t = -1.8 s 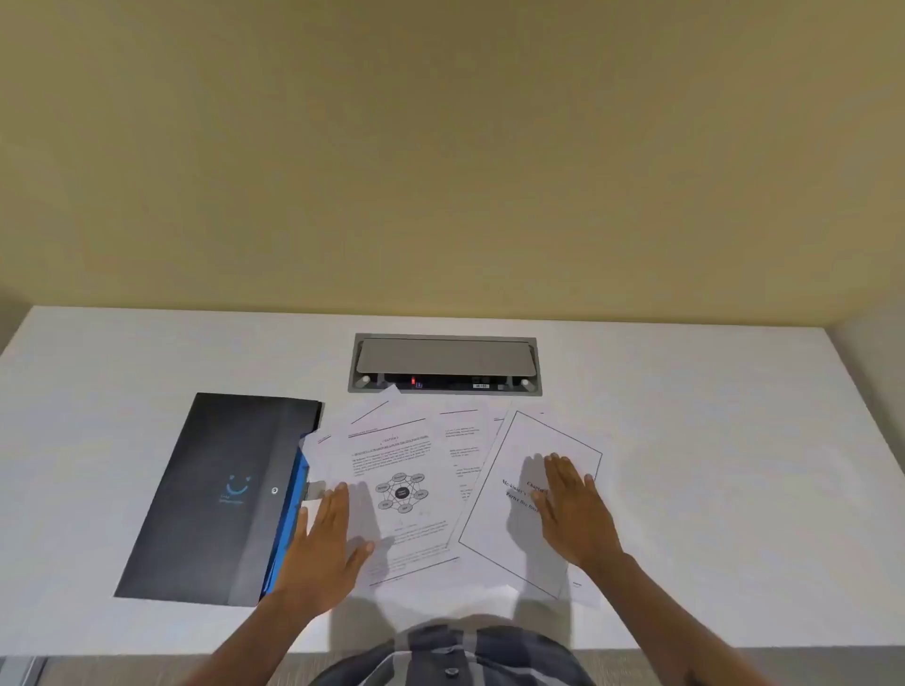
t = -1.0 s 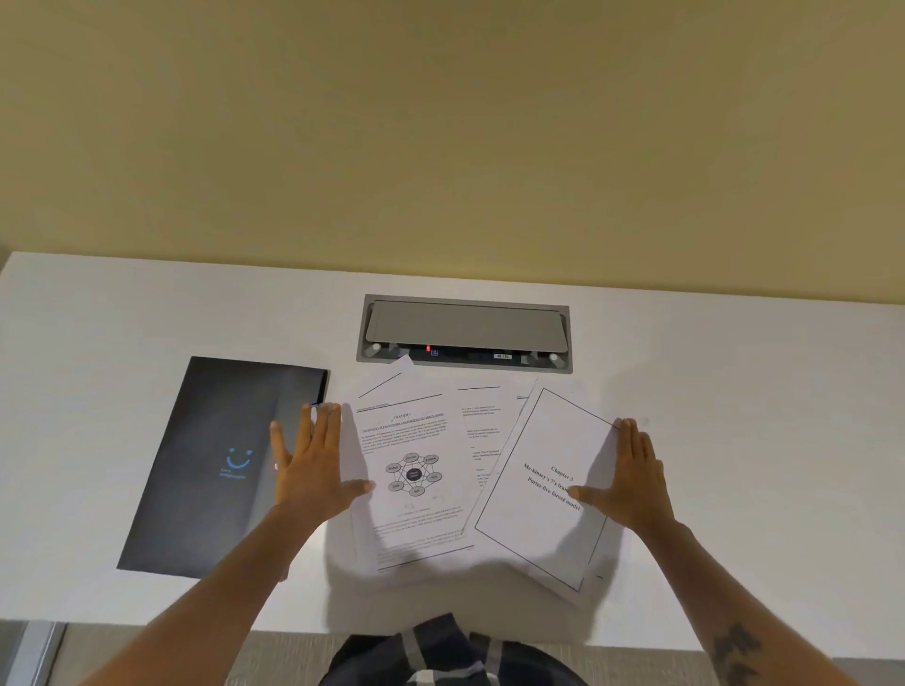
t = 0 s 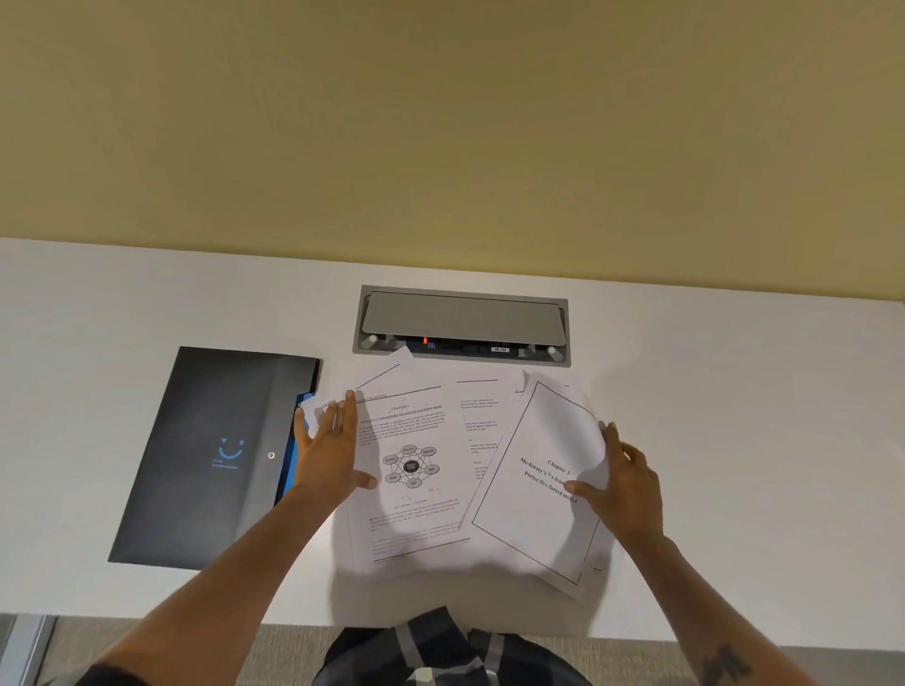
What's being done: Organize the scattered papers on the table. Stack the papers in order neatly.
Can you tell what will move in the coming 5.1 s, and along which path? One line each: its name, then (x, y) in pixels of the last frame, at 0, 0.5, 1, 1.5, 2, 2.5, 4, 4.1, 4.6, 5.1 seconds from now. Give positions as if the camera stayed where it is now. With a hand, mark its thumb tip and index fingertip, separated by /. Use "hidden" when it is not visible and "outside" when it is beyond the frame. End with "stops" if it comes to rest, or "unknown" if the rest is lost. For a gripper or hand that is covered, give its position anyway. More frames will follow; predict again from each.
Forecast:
bordered chapter title sheet: (546, 480) (555, 480) (549, 479) (563, 459) (565, 477) (462, 495) (409, 498) (408, 496) (413, 492) (430, 486)
sheet with circular diagram: (410, 468) (415, 474) (415, 476) (412, 467) (424, 468) (387, 497) hidden hidden hidden hidden
printed sheet with list and paragraphs: hidden hidden hidden hidden hidden (580, 487) (563, 485) (564, 485) (606, 488) (617, 490)
left hand: (381, 475)/(350, 394) (374, 467)/(354, 402) (376, 464)/(356, 391) (372, 429)/(364, 418) (370, 432)/(369, 429) (370, 445)/(377, 461) (358, 464)/(346, 461) (357, 464)/(346, 462) (360, 463)/(352, 455) (380, 451)/(374, 434)
right hand: (564, 484)/(613, 427) (591, 485)/(647, 429) (600, 461)/(630, 448) (632, 463)/(634, 483) (634, 459)/(632, 477) (514, 452)/(521, 456) (579, 480)/(614, 412) (584, 484)/(623, 419) (645, 477)/(673, 506) (668, 466)/(676, 484)

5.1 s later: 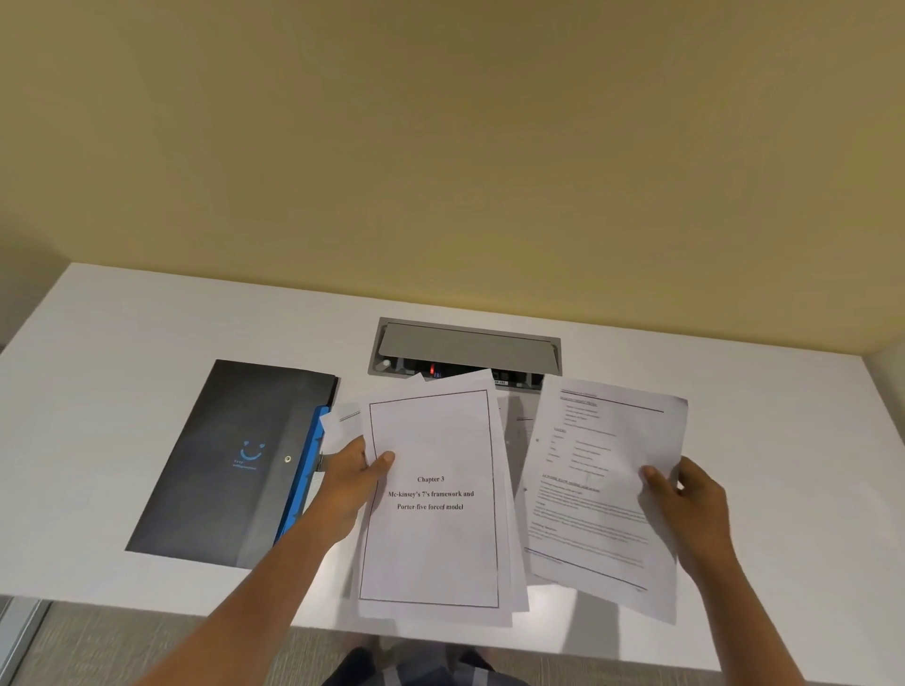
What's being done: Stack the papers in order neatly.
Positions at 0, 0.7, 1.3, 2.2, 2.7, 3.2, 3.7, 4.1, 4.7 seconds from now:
bordered chapter title sheet: (431, 494) (440, 537) (403, 536) (377, 534) (384, 528) (384, 517) (407, 520) (418, 527) (387, 540)
printed sheet with text paragraphs: (487, 470) (487, 470) (487, 470) (466, 476) (478, 471) (498, 478) (490, 511) hidden hidden
left hand: (389, 451)/(384, 437) (394, 491)/(379, 499) (359, 498)/(354, 491) (329, 504)/(328, 492) (335, 498)/(333, 489) (338, 486)/(337, 474) (359, 487)/(358, 482) (370, 493)/(366, 499) (334, 512)/(339, 513)
right hand: (646, 474)/(654, 491) (507, 497)/(489, 487) (484, 448)/(496, 420) (482, 472)/(505, 412) (501, 471)/(529, 438) (540, 456)/(537, 449) (491, 484)/(478, 477) (479, 490)/(461, 490) (547, 482)/(570, 409)

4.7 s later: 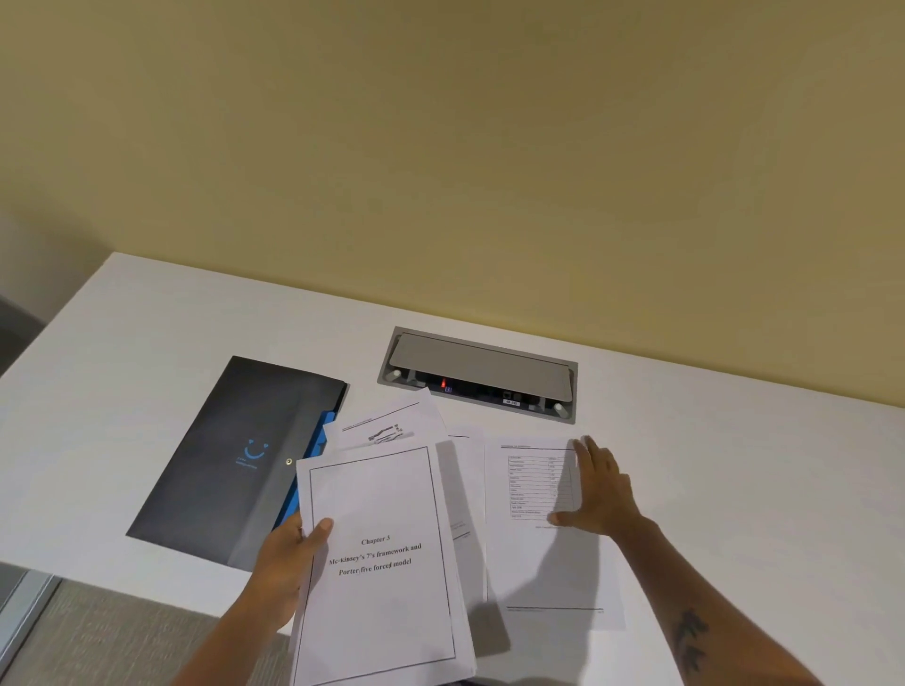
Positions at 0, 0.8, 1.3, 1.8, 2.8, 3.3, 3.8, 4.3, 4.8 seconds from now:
bordered chapter title sheet: (376, 556) (382, 539) (385, 539) (396, 533) (369, 547) (313, 526) (309, 527) (316, 527) (349, 526)
printed sheet with table: (547, 523) (563, 549) (572, 567) (496, 594) hidden hidden hidden hidden hidden
sheet with starburst and other illustrations: (390, 430) (390, 430) (390, 430) (390, 430) (390, 430) (397, 491) (394, 492) (394, 480) (418, 517)
left hand: (326, 521)/(331, 522) (332, 509)/(335, 505) (336, 507)/(340, 499) (348, 500)/(353, 490) (318, 519)/(324, 508) (254, 510)/(263, 501) (249, 513)/(258, 502) (259, 508)/(270, 499) (295, 502)/(306, 497)
right hand: (548, 514)/(579, 439) (584, 532)/(630, 469) (613, 518)/(613, 516) (540, 496)/(530, 483) (435, 460)/(426, 472) (405, 451)/(451, 414) (411, 452)/(442, 423) (445, 433)/(445, 434) (429, 468)/(416, 464)

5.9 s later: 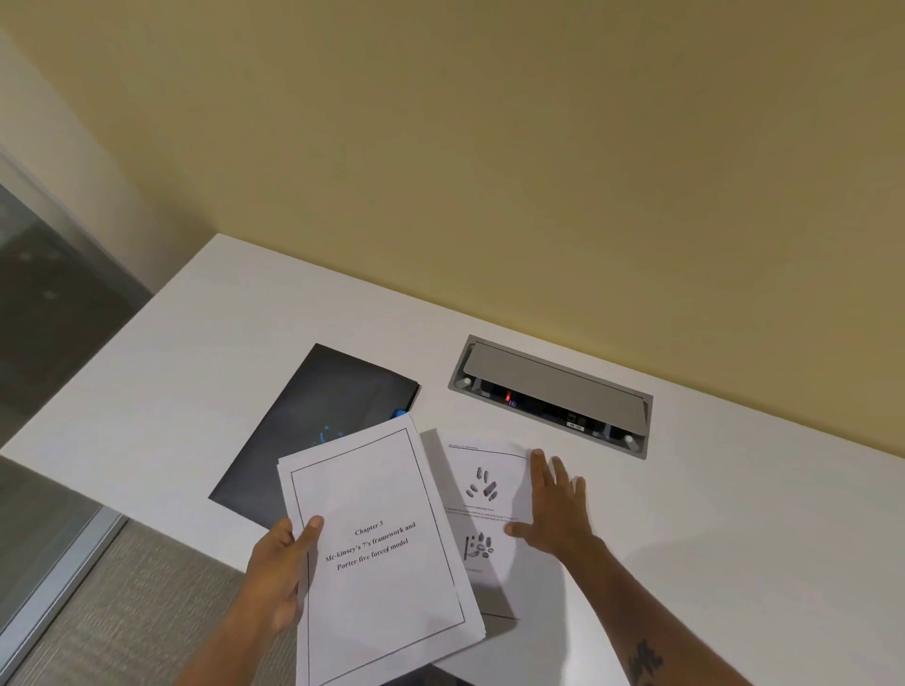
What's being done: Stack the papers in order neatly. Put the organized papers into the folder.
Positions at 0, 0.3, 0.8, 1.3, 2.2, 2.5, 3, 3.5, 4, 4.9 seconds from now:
bordered chapter title sheet: (371, 545) (381, 542) (403, 537) (445, 538) (530, 486) (523, 494) (520, 490) (516, 489) (529, 500) (564, 530)
sheet with two petal-like illustrations: (482, 526) (488, 526) (502, 530) (530, 557) hidden hidden hidden hidden hidden hidden
left hand: (320, 522)/(326, 519) (331, 519)/(338, 514) (356, 503)/(362, 499) (397, 490)/(406, 488) (475, 454)/(477, 433) (478, 474)/(470, 441) (463, 480)/(459, 452) (464, 484)/(458, 453) (373, 486)/(375, 469) (332, 501)/(345, 457)
right hand: (502, 520)/(538, 448) (512, 521)/(535, 458) (536, 511)/(530, 501) (517, 511)/(502, 497) (581, 503)/(588, 479) (562, 520)/(582, 492) (560, 518)/(566, 495) (557, 519)/(560, 499) (563, 532)/(562, 517) (596, 567)/(595, 550)

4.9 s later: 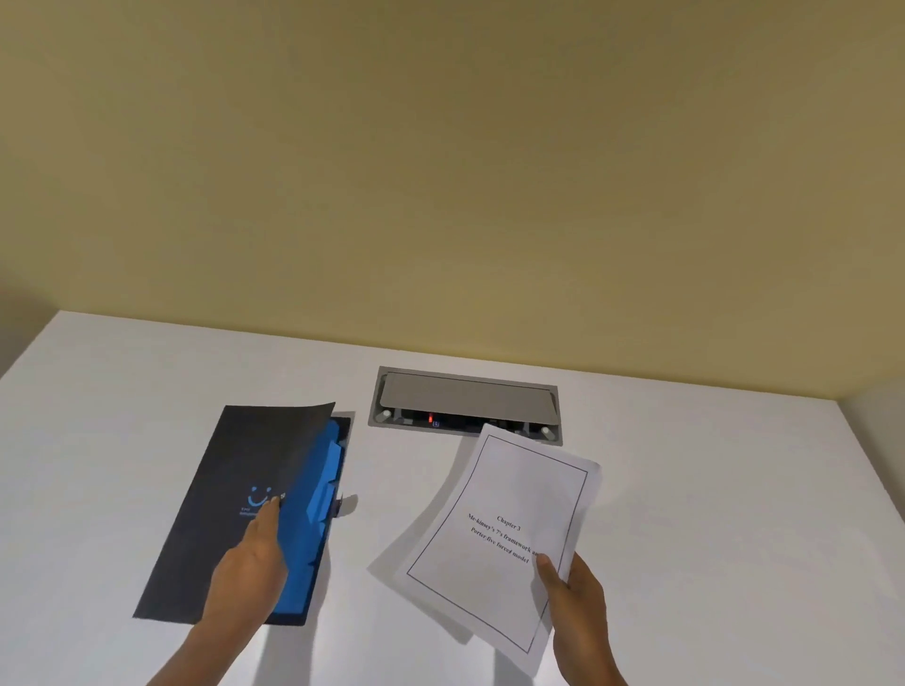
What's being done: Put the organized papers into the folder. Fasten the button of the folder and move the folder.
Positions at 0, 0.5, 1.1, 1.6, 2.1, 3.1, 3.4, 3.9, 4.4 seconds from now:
black folder with blue dividers and smiley logo: (246, 509) (419, 513) (467, 514) (471, 526) (473, 531) (420, 542) (416, 539) (414, 532) (412, 531)
bordered chapter title sheet: (505, 533) (599, 514) (572, 525) (521, 500) (479, 508) (463, 505) hidden hidden hidden
left hand: (263, 581)/(269, 527) (400, 520)/(401, 483) (449, 533)/(456, 499) (460, 527)/(458, 499) (452, 535)/(451, 498) (451, 551)/(436, 528) (461, 573)/(448, 522) (433, 586)/(414, 527) (420, 589)/(403, 530)
right hand: (540, 559)/(536, 543) (648, 547)/(643, 533) (623, 507)/(618, 502) (555, 474)/(546, 463) (478, 523)/(490, 486) (463, 544)/(490, 497) (503, 567)/(505, 540) (482, 537)/(477, 533) (471, 533)/(468, 532)

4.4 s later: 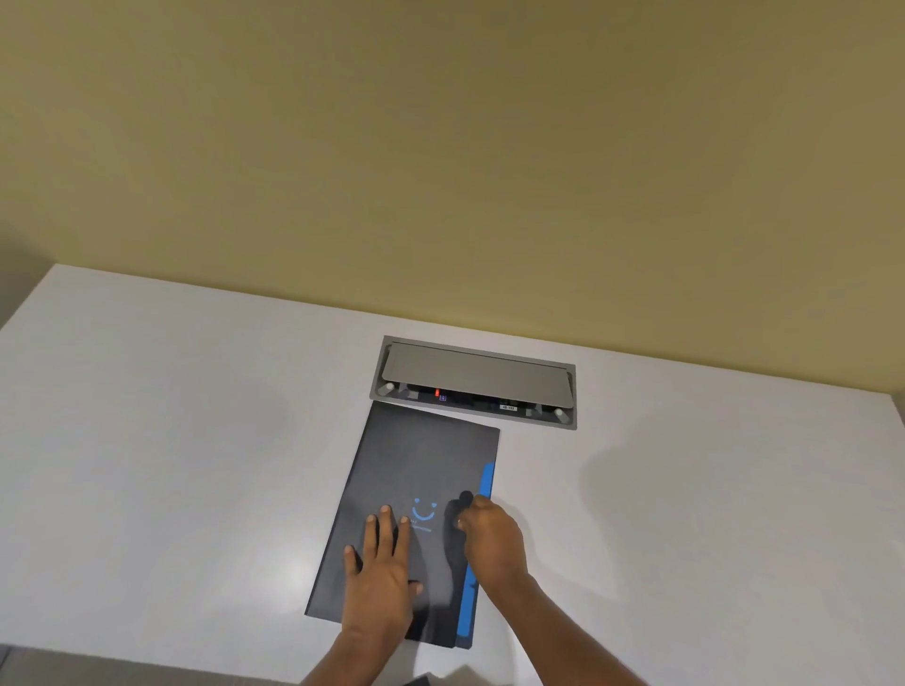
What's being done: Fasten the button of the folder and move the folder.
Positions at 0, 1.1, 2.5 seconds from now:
black folder with blue dividers and smiley logo: (407, 518) (383, 530) (285, 384)
left hand: (416, 573)/(401, 512) (303, 579)/(299, 564) (229, 410)/(222, 422)
right hand: (472, 519)/(469, 517) (432, 581)/(457, 555) (308, 433)/(336, 405)

